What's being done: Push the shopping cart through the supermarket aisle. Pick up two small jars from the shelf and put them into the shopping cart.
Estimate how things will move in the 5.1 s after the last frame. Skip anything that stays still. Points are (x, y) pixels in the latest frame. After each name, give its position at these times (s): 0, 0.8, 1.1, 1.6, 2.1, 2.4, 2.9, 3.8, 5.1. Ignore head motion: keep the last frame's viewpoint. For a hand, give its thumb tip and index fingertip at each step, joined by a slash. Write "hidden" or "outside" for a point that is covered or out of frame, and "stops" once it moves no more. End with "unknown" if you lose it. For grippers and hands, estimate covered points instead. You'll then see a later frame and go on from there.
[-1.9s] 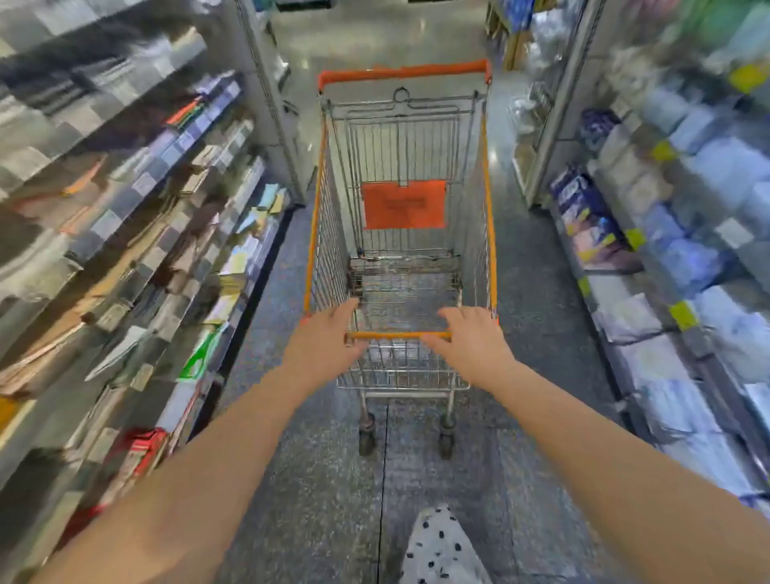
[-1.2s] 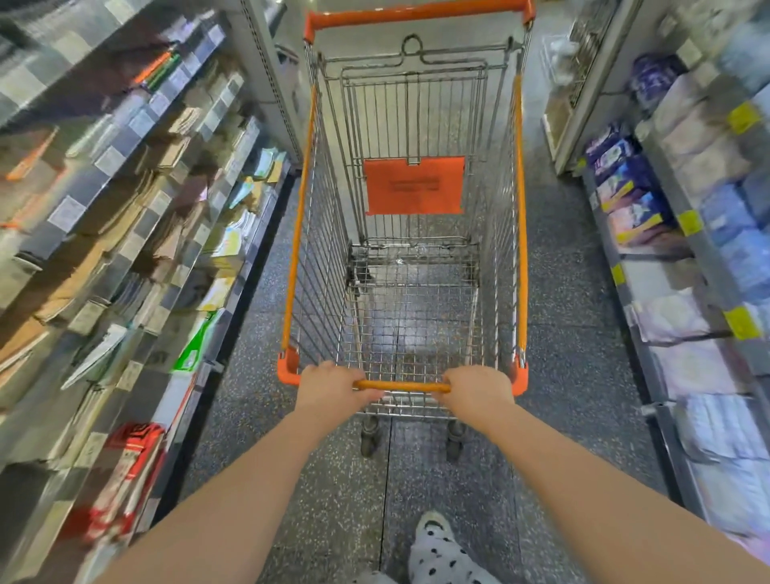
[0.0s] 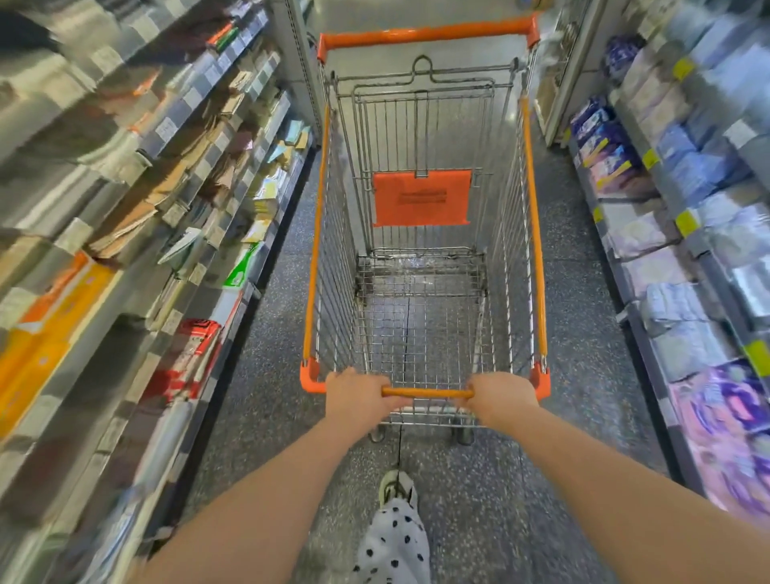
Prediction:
orange-trimmed wire shopping cart: (422, 246) (427, 553) outside outside outside outside outside hidden hidden
left hand: (415, 397)/(383, 406) outside outside outside outside outside outside unknown
right hand: (451, 396)/(476, 400) outside outside outside outside outside outside unknown

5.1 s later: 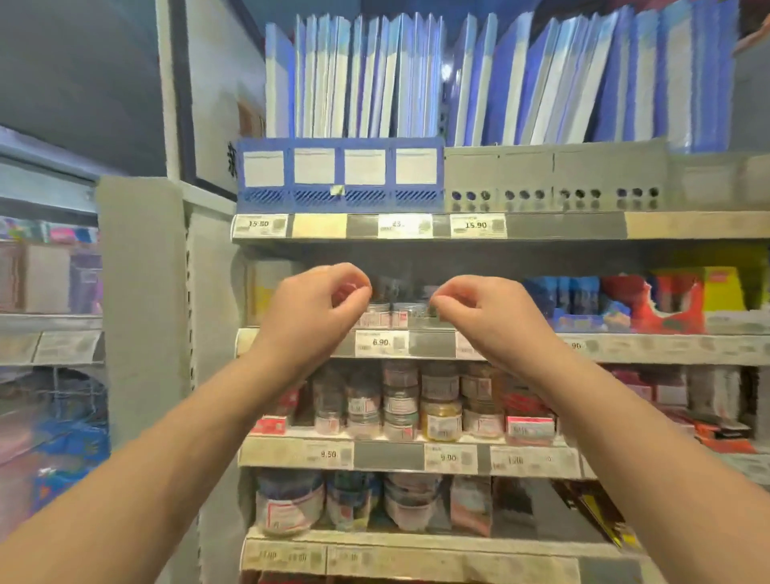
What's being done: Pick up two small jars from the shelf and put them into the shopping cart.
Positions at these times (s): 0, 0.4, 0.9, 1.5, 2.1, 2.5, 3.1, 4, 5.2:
small clear plastic jar: hidden (361, 290) (361, 290) (358, 289) (358, 288) (359, 283) (392, 294) outside hidden
small clear plastic jar: hidden (393, 291) (393, 291) (389, 291) (389, 288) (397, 280) (429, 293) outside hidden
left hand: (367, 284)/(372, 286) (390, 296)/(372, 256) (386, 287)/(369, 245) (374, 295)/(365, 276) (373, 297)/(367, 280) (375, 294)/(367, 273) (418, 309)/(405, 276) outside unknown
right hand: (436, 294)/(424, 303) (385, 297)/(389, 263) (383, 292)/(381, 272) (374, 294)/(376, 284) (374, 293)/(380, 281) (379, 288)/(389, 274) (406, 301)/(415, 273) outside unknown

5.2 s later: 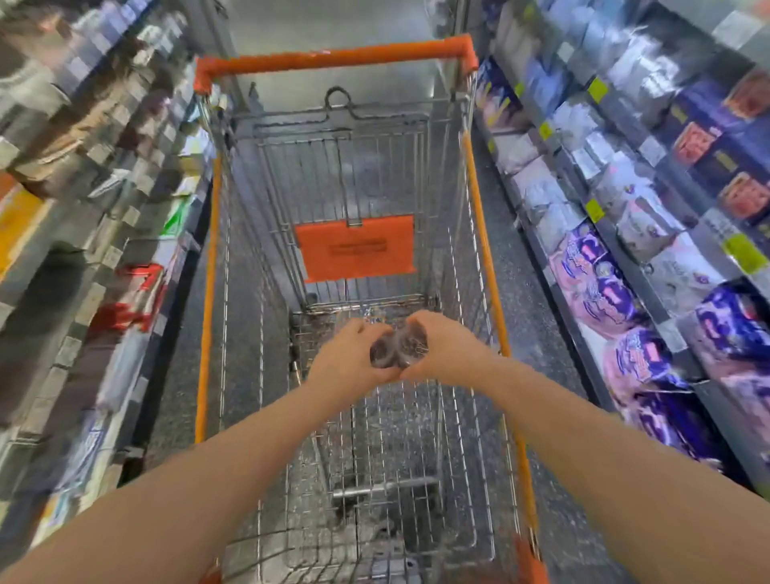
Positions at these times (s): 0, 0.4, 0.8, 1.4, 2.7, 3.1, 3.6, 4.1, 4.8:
small clear plastic jar: (385, 349) (375, 448) (372, 476) hidden hidden hidden hidden hidden hidden
small clear plastic jar: (411, 344) (390, 443) (392, 471) stops
left hand: (406, 368)/(393, 328) (389, 463)/(380, 430) (376, 494)/(375, 461) (386, 481)/(375, 443) unknown
right hand: (392, 379)/(400, 342) (388, 452)/(393, 425) (397, 473)/(393, 445) (377, 483)/(387, 428) unknown

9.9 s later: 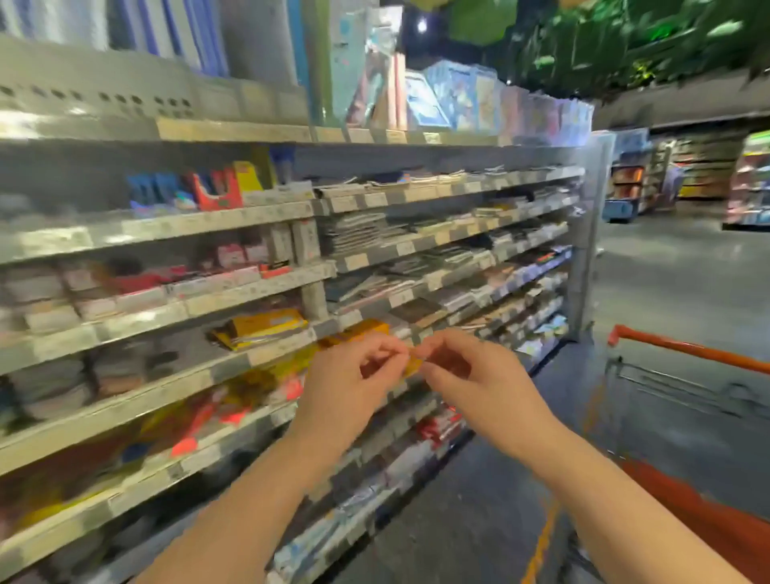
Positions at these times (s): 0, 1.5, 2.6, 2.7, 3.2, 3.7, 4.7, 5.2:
small clear jar of clips: hidden outside outside outside (19, 285) (382, 350) outside outside
small jar of colored paper clips: hidden outside outside outside (42, 271) (431, 354) outside outside
left hand: (409, 358)/(419, 359) outside outside outside (67, 306)/(64, 261) (416, 381)/(410, 321) outside outside
right hand: (418, 364)/(412, 363) outside outside outside (31, 313)/(19, 259) (407, 399)/(395, 337) outside outside

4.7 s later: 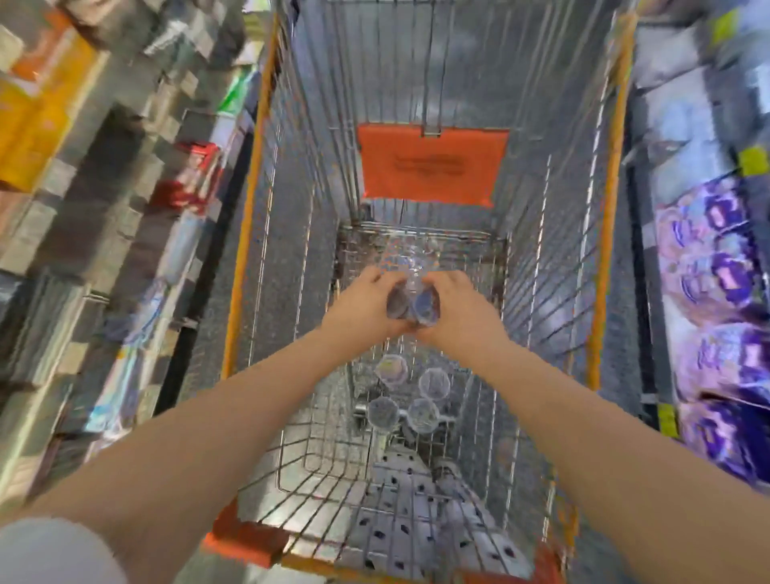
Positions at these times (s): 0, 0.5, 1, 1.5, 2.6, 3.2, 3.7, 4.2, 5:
small clear jar of clips: (398, 302) (360, 346) (363, 351) (341, 371) hidden hidden hidden hidden hidden
small jar of colored paper clips: (425, 305) (425, 346) (419, 348) (406, 361) hidden hidden hidden hidden hidden
left hand: (416, 327)/(404, 274) (369, 364)/(365, 330) (377, 369)/(370, 325) (360, 278)/(363, 255) unknown
right hand: (409, 329)/(421, 277) (418, 364)/(420, 329) (414, 360)/(414, 325) (377, 282)/(368, 255) unknown

